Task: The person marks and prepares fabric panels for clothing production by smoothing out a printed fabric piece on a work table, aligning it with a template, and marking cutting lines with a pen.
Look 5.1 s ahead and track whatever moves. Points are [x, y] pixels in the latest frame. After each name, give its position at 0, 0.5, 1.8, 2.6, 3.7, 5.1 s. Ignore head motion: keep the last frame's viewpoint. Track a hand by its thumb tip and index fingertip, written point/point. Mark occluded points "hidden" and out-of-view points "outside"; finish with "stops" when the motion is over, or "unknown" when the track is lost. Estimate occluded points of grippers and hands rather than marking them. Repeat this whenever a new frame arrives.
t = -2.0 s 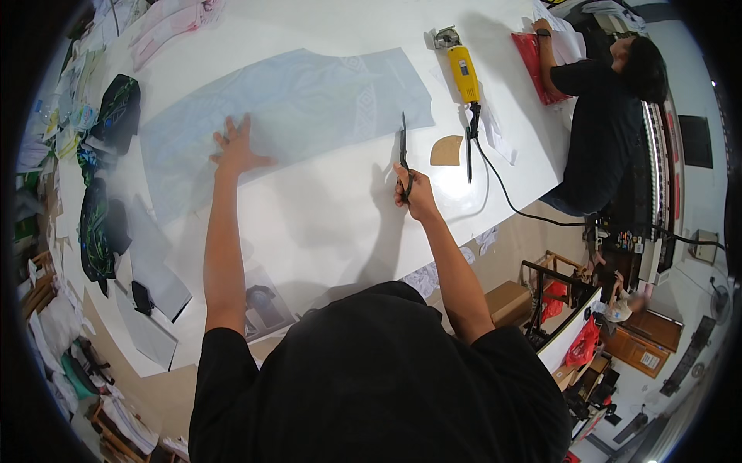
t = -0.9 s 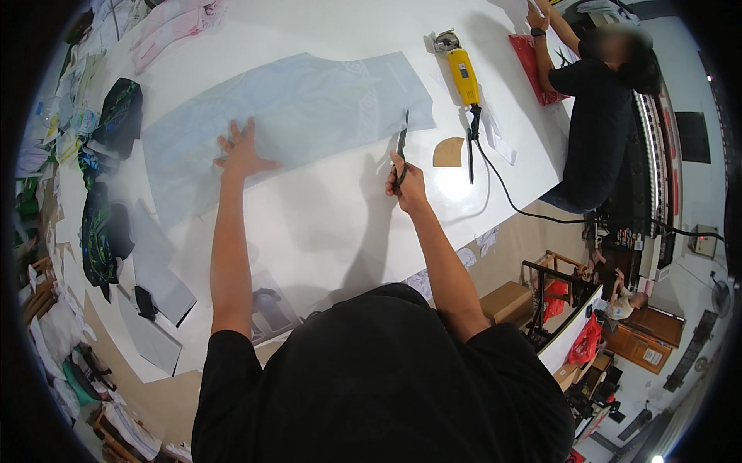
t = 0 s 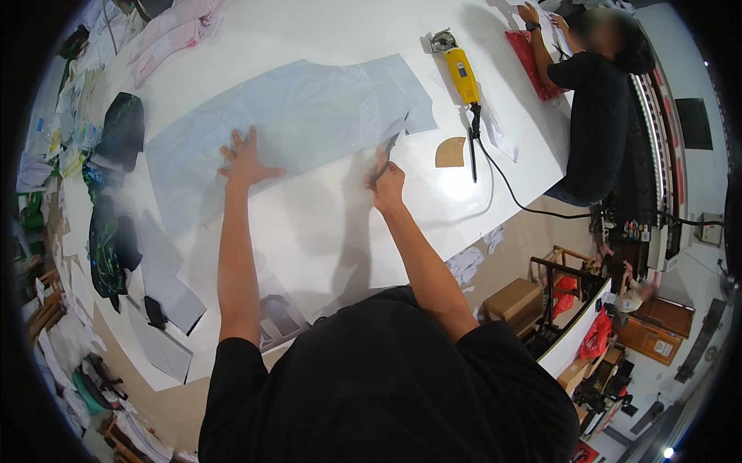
black tailor scissors: [386, 156] [390, 139] [385, 131] [387, 122] [391, 113] [401, 108]
right hand: [381, 147]/[379, 167] [384, 132]/[380, 153] [379, 125]/[370, 145] [385, 112]/[370, 131] [389, 103]/[372, 120] [399, 97]/[382, 114]

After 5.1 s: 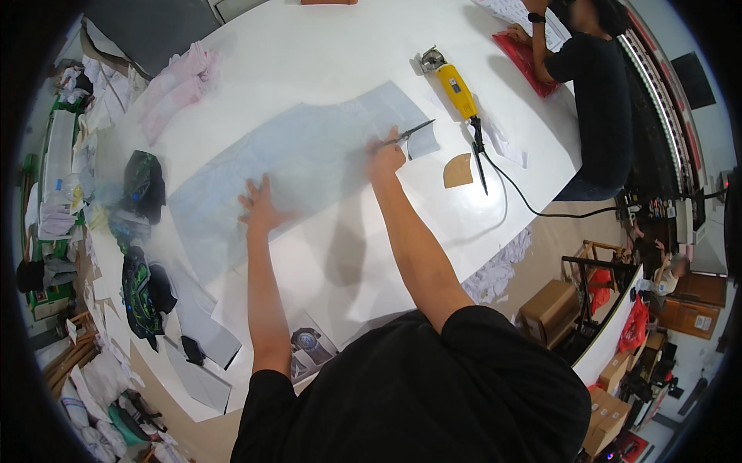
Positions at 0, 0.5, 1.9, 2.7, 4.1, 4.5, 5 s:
black tailor scissors: [400, 137] [426, 209] [444, 217] [461, 220] stops
pale blue fabric panel: [301, 168] [291, 166] [232, 76] [231, 66] stops
black, green and blue printed shirt panel with pale reverse: [144, 185] [144, 185] [144, 185] [122, 196] [265, 5] [268, 147] [283, 157]
small pale blue fabric offcut: [423, 142] [427, 164] [434, 171] stops
right hand: [398, 125]/[385, 144] [419, 207]/[420, 224] [444, 243]/[460, 234] [427, 188]/[439, 183] outside [353, 255]/[334, 237] [405, 182]/[405, 164]

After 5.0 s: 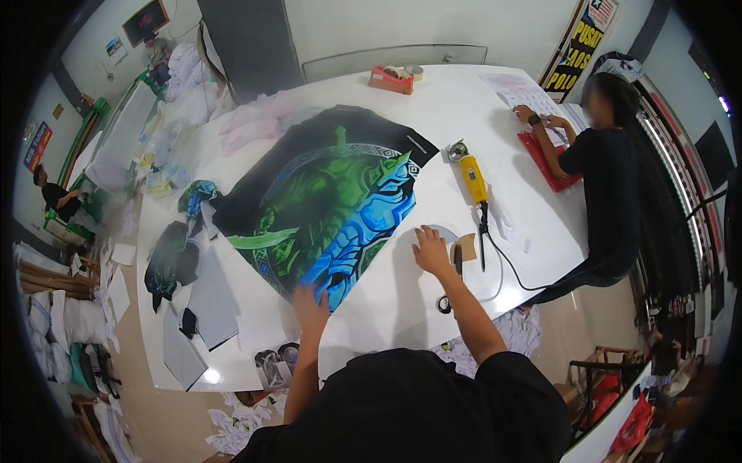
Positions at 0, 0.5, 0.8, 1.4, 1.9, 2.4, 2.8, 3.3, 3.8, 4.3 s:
black, green and blue printed shirt panel with pale reverse: [323, 203] [325, 202] [329, 197] [339, 201] [341, 232] [335, 223] [336, 229] [332, 224] [324, 222] [324, 219]
left hand: [324, 293]/[315, 286] [325, 311]/[315, 306] [321, 313]/[318, 312] [268, 298]/[267, 296] [242, 319]/[236, 312] [216, 276]/[214, 278] [221, 226]/[219, 233] [215, 217]/[211, 221] [211, 223]/[208, 227] [226, 236]/[221, 233]
right hand: [414, 248]/[417, 233] [420, 203]/[424, 200] [424, 178]/[420, 168] [427, 191]/[427, 191] [450, 241]/[445, 233] [436, 196]/[440, 193] [417, 171]/[421, 169] [407, 157]/[414, 157] [399, 152]/[407, 153] [414, 168]/[415, 164]

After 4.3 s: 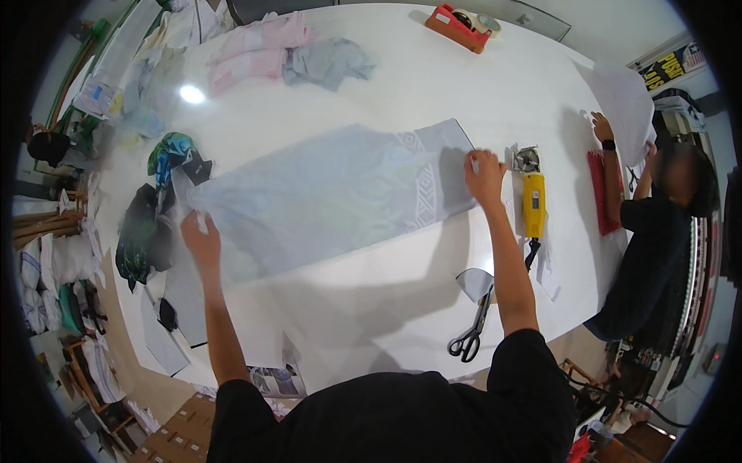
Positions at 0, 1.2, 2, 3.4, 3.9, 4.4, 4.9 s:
black, green and blue printed shirt panel with pale reverse: [334, 199] [323, 208] [327, 205] [343, 220] [346, 222] [339, 228] [339, 230]
left hand: [205, 218]/[198, 213] [227, 255]/[221, 254] [225, 265]/[214, 258] [211, 287]/[204, 282] [210, 294]/[203, 285] [210, 256]/[198, 247] [235, 233]/[212, 221]
right hand: [468, 161]/[470, 157] [502, 191]/[507, 194] [497, 197]/[504, 197] [493, 217]/[497, 212] [494, 219]/[497, 215] [485, 200]/[491, 192] [470, 198]/[483, 184]

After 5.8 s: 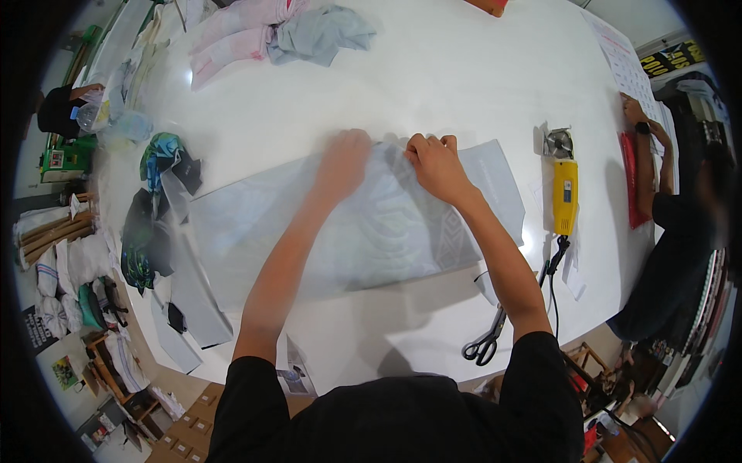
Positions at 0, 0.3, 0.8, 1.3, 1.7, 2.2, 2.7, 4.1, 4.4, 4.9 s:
black, green and blue printed shirt panel with pale reverse: [357, 223] [356, 218] [352, 215] [358, 210] [358, 210] [358, 210] [358, 208] [343, 209] [346, 210] [358, 207]
left hand: [366, 154]/[365, 145] [370, 146]/[361, 133] [366, 137]/[363, 125] [323, 182]/[294, 158] unknown
right hand: [408, 157]/[413, 153] [400, 151]/[403, 140] [397, 146]/[400, 132] [392, 170]/[394, 151] [493, 157]/[504, 148] [506, 156]/[516, 151] [511, 226]/[523, 228] [500, 153]/[514, 148] [501, 156]/[505, 155] [515, 160]/[520, 160]

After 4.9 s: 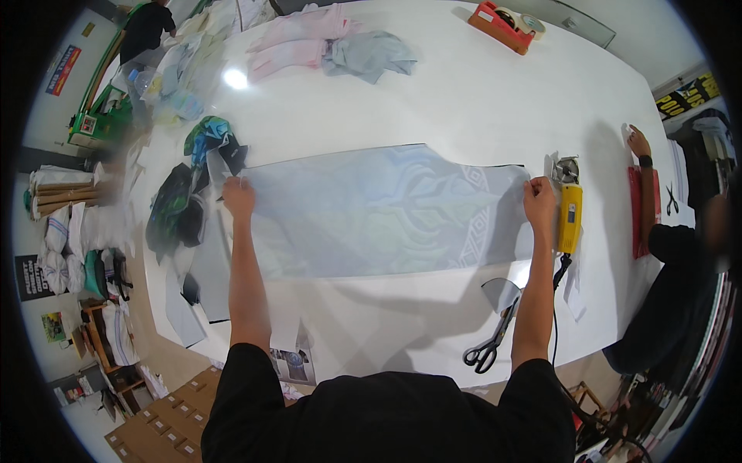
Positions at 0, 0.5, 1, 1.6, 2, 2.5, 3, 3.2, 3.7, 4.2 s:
left hand: [245, 179]/[237, 180] [242, 174]/[228, 176] [238, 177]/[227, 178] [235, 176]/[224, 179] [233, 173]/[225, 173] [238, 173]/[230, 173] [243, 167]/[233, 171] [239, 166]/[230, 172] [240, 165]/[229, 166] [274, 185]/[260, 175]
right hand: [527, 185]/[532, 185] [523, 181]/[531, 178] [521, 177]/[530, 173] [521, 172]/[529, 170] [524, 172]/[531, 169] [528, 172]/[532, 169] [530, 176]/[535, 173] [527, 173]/[532, 171] [526, 178]/[532, 172] [519, 184]/[525, 174]

